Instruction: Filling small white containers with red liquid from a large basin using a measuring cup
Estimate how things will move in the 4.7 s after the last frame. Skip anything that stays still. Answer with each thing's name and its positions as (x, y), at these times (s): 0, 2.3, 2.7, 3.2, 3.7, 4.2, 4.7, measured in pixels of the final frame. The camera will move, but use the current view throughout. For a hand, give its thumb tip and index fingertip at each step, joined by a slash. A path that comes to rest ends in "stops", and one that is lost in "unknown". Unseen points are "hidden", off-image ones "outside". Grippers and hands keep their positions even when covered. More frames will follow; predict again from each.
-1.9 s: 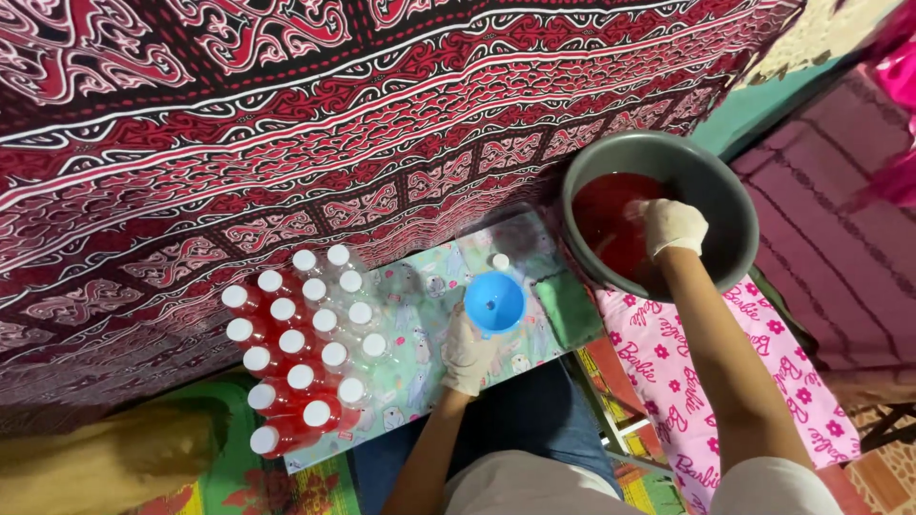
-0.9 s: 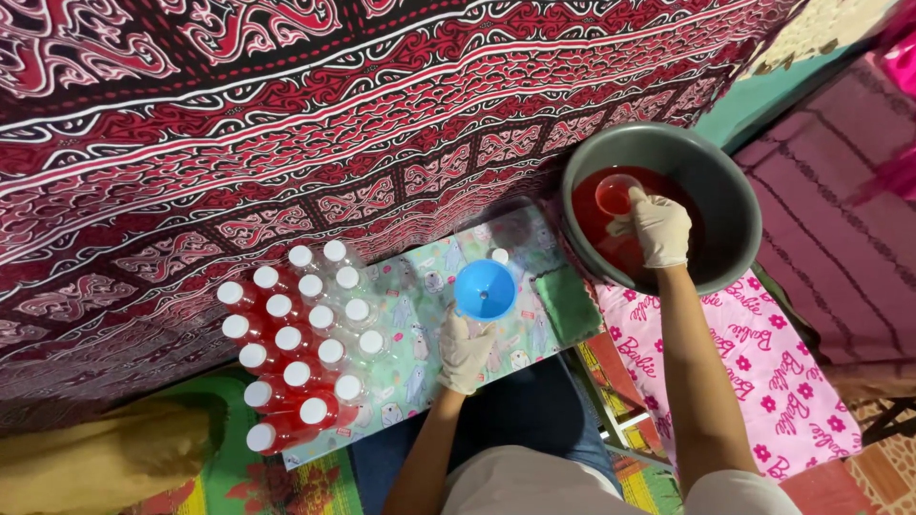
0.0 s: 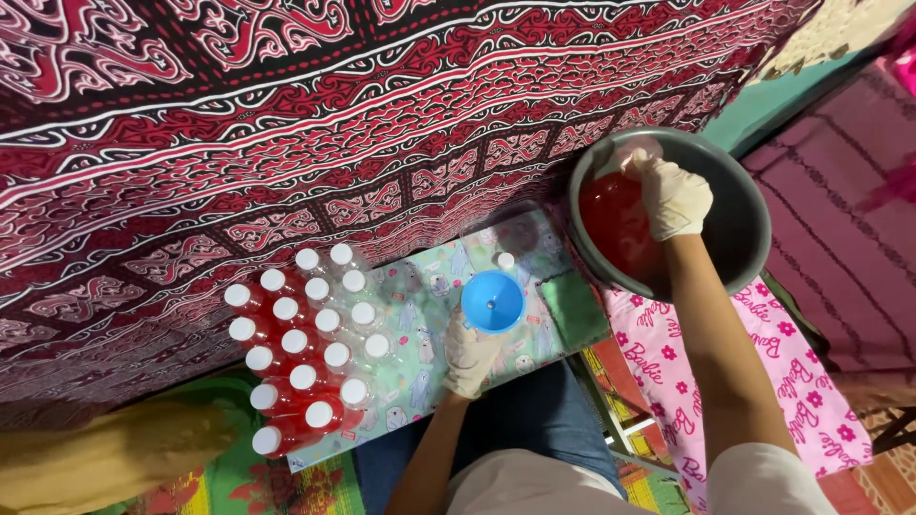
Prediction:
clear plastic measuring cup: (635, 156) (795, 23) (768, 20) (624, 163) (619, 187) (600, 209) (620, 178)
left hand: (504, 329)/(476, 304) (470, 304)/(479, 285) (511, 318)/(485, 305) (501, 321)/(482, 305) stops
right hand: (640, 154)/(655, 186) outside (797, 17)/(850, 55) (639, 175)/(644, 185) (632, 196)/(641, 206) (600, 201)/(606, 218) (617, 172)/(621, 192)

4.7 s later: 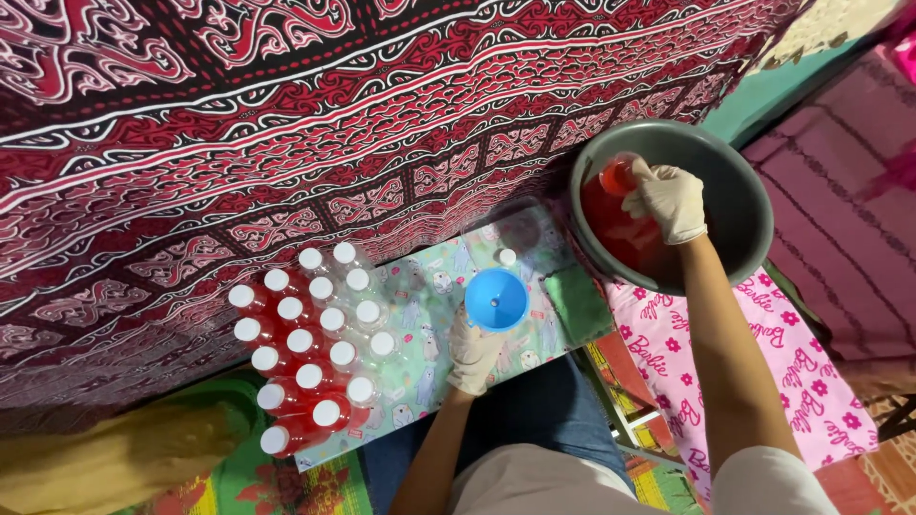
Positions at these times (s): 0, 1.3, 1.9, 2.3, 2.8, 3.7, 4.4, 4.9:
clear plastic measuring cup: (621, 173) (601, 187) (600, 187) (595, 189) (584, 201) (579, 246) (507, 271) (497, 275)
left hand: (507, 317)/(486, 310) (507, 314)/(484, 331) (510, 315)/(487, 332) (507, 311)/(486, 327) (509, 315)/(485, 332) (512, 316)/(469, 331) (499, 307)/(493, 294) (504, 316)/(482, 294)
right hand: (618, 168)/(623, 187) (615, 186)/(620, 202) (616, 185)/(624, 200) (610, 185)/(617, 202) (595, 195)/(603, 216) (585, 254)/(596, 264) (528, 292)/(533, 294) (513, 292)/(519, 297)

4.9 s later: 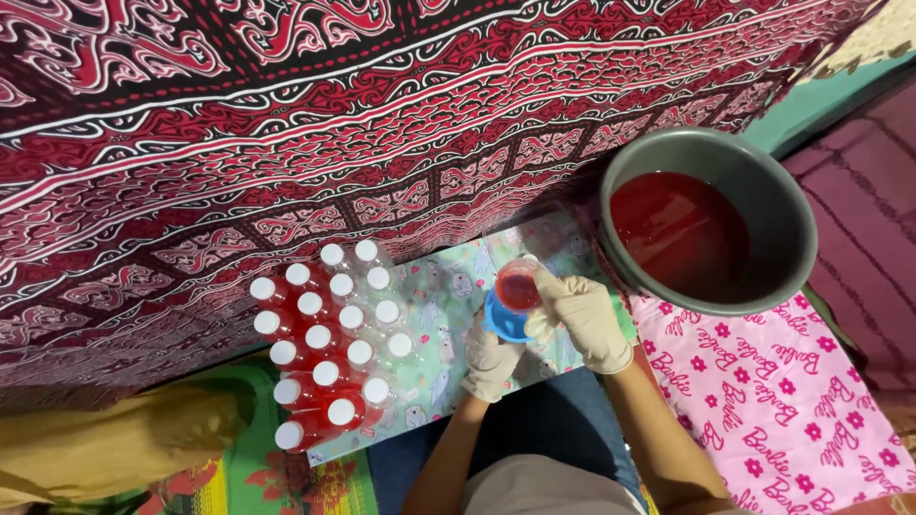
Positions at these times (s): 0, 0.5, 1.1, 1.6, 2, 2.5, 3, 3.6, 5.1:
clear plastic measuring cup: (521, 285) (519, 289) (532, 288) (542, 280) (545, 277) (552, 269) stops
left hand: (524, 325)/(502, 301) (533, 316)/(506, 295) (532, 312)/(514, 291) (521, 308)/(507, 303) (529, 312)/(515, 305) (531, 312)/(498, 294) (526, 316)/(497, 297) (528, 319)/(496, 295) (519, 306)/(504, 311)
right hand: (537, 303)/(543, 309) (533, 304)/(541, 311) (539, 288)/(550, 319) (552, 286)/(557, 310) (549, 294)/(561, 318) (557, 281)/(562, 303) stops

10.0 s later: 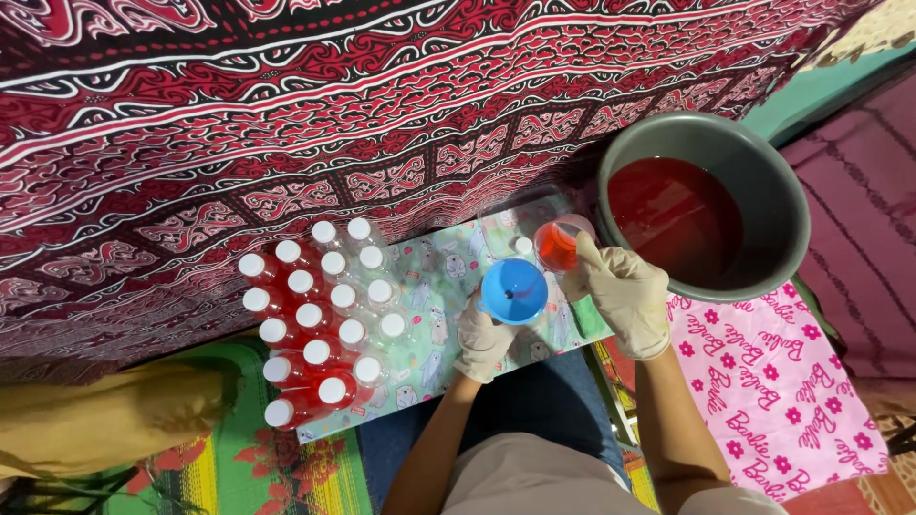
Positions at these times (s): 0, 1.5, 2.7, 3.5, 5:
clear plastic measuring cup: (563, 243) (544, 224) (525, 220) (507, 230) (503, 248)
left hand: (518, 299)/(496, 291) (521, 300)/(496, 288) (515, 293)/(499, 289) (517, 293)/(503, 303) (498, 290)/(496, 296)
right hand: (581, 262)/(582, 275) (556, 233)/(558, 254) (529, 238)/(534, 254) (521, 243)/(526, 262) (526, 260)/(536, 287)

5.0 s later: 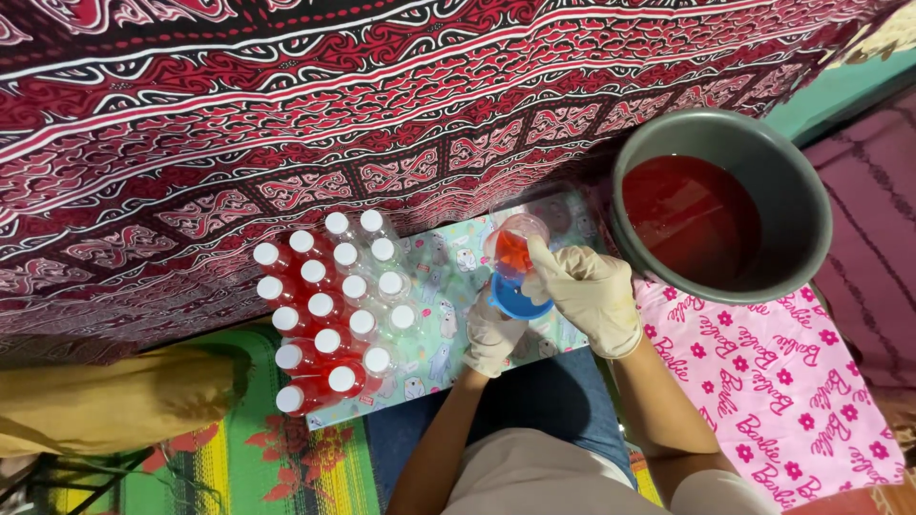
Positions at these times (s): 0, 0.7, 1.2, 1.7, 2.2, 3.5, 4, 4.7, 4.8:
clear plastic measuring cup: (517, 245) (527, 261) (538, 269) (555, 271) (572, 267) (586, 239) (585, 233) stops
left hand: (510, 286)/(508, 292) (525, 302)/(513, 295) (529, 315)/(522, 292) (524, 315)/(522, 297) (517, 302)/(516, 288) (533, 291)/(506, 278) stops
right hand: (540, 257)/(549, 284) (533, 273)/(544, 299) (550, 287)/(563, 318) (565, 296)/(577, 319) (586, 293)/(598, 320) (592, 257)/(595, 278) (590, 242)/(590, 276) (586, 247)/(590, 269) (588, 242)/(593, 265)

